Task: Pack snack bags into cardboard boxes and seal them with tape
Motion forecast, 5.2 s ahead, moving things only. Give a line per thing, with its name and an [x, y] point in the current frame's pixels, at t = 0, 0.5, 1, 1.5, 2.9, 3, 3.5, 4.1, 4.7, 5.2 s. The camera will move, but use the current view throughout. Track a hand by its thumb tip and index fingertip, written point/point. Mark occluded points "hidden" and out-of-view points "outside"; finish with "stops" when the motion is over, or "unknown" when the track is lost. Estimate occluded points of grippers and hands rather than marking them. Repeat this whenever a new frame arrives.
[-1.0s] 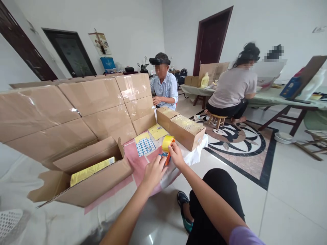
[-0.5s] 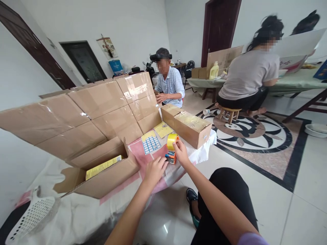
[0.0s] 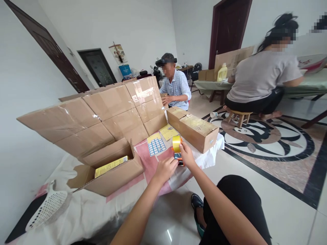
tape dispenser with yellow tape roll: [177, 150] [177, 147] [175, 151] [172, 152] [172, 152] [169, 150] [177, 150] [170, 157] [168, 160] [169, 162]
left hand: [176, 163]/[176, 165] [178, 164]/[179, 165] [107, 182]/[108, 175] [105, 188]/[105, 181] [118, 169]/[113, 161] [118, 169]/[113, 161] [123, 166]/[116, 157] [165, 173]/[165, 163] [168, 179]/[168, 172] [166, 175]/[166, 176]
right hand: [180, 143]/[177, 145] [180, 142]/[177, 143] [171, 145]/[170, 140] [131, 158]/[125, 157] [148, 146]/[147, 139] [164, 140]/[166, 134] [176, 150]/[176, 145] [171, 150]/[170, 151] [170, 149]/[169, 155] [171, 151]/[171, 158]

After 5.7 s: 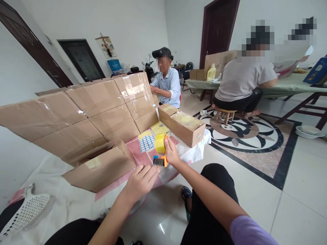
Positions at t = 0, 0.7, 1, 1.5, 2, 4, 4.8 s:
tape dispenser with yellow tape roll: [160, 150] [163, 150] [162, 147] [169, 139] [183, 135] [165, 141] [165, 141]
left hand: [155, 171]/[157, 171] [159, 161]/[161, 162] [160, 161]/[160, 165] [166, 170]/[166, 175] [158, 171]/[159, 177] [96, 173]/[91, 158] [89, 176]/[93, 176]
right hand: [166, 139]/[164, 145] [167, 146]/[165, 150] [167, 141]/[165, 145] [176, 131]/[173, 137] [189, 126]/[184, 129] [96, 153]/[97, 155] [164, 135]/[166, 131]

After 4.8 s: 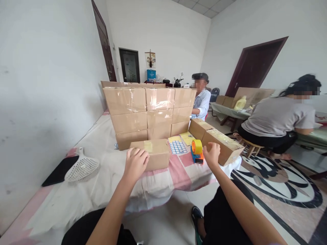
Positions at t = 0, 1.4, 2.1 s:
left hand: [147, 157]/[149, 158] [168, 172]/[166, 177] [157, 160]/[157, 162]
right hand: [205, 146]/[206, 143] [183, 152]/[179, 151] [176, 148]/[176, 152]

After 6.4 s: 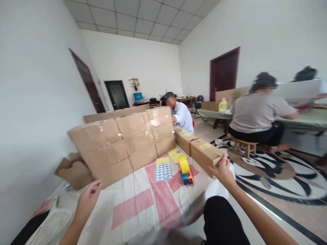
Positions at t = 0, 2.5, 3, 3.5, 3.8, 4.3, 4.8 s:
small cardboard box: [73, 173] hidden [109, 195] [110, 208] [117, 214] [110, 219] [110, 216]
green and white snack pack: hidden [45, 183] [93, 188] [126, 182] [111, 210] [110, 220] [116, 214]
left hand: [102, 186]/[101, 184] [47, 174]/[36, 171] [96, 181]/[88, 173] [110, 225]/[122, 208] [116, 236]/[128, 217] [117, 236]/[127, 222] [116, 235]/[125, 222]

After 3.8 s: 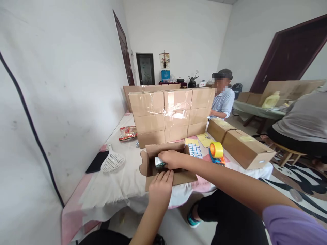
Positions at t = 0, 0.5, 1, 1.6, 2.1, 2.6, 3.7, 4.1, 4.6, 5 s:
tape dispenser with yellow tape roll: [217, 153] [217, 153] [217, 153] [217, 153] [217, 153] [217, 153] [219, 155] [220, 163] [221, 169] [227, 165]
small cardboard box: [169, 167] [164, 168] [166, 166] [170, 164] [172, 161] [173, 164] [174, 159] stops
green and white snack pack: [160, 163] [157, 170] [161, 167] hidden hidden hidden hidden hidden hidden hidden
left hand: [167, 180]/[174, 173] [168, 181]/[173, 175] [167, 180]/[172, 175] [157, 171]/[150, 151] [160, 158]/[155, 147] [162, 153]/[160, 147] [178, 159]/[172, 152] [210, 172]/[204, 166] [225, 177]/[222, 181] [234, 183]/[228, 185]
right hand: [166, 167]/[161, 162] [159, 166]/[156, 167] [163, 168]/[159, 164] [190, 158]/[183, 163] [194, 147]/[190, 139] [188, 150]/[184, 146] [219, 150]/[219, 150] [226, 154]/[221, 152] [235, 158]/[225, 163] [241, 155]/[231, 159]

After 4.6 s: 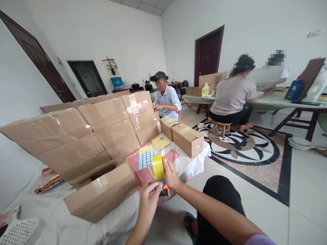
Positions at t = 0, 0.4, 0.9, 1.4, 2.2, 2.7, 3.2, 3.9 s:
tape dispenser with yellow tape roll: [160, 174] [163, 168] [171, 168] [164, 173] [168, 160] [176, 152] [169, 155] [154, 162]
left hand: [162, 183]/[163, 186] [166, 187]/[168, 188] [174, 193]/[175, 198] [157, 194]/[160, 202] [165, 194]/[167, 199] [137, 184]/[140, 182] [128, 185]/[129, 178] [88, 184]/[79, 178]
right hand: [165, 158]/[161, 166] [168, 154]/[164, 160] [174, 149]/[172, 155] [167, 150]/[164, 157] [166, 157]/[166, 152] [180, 142]/[175, 143] unknown

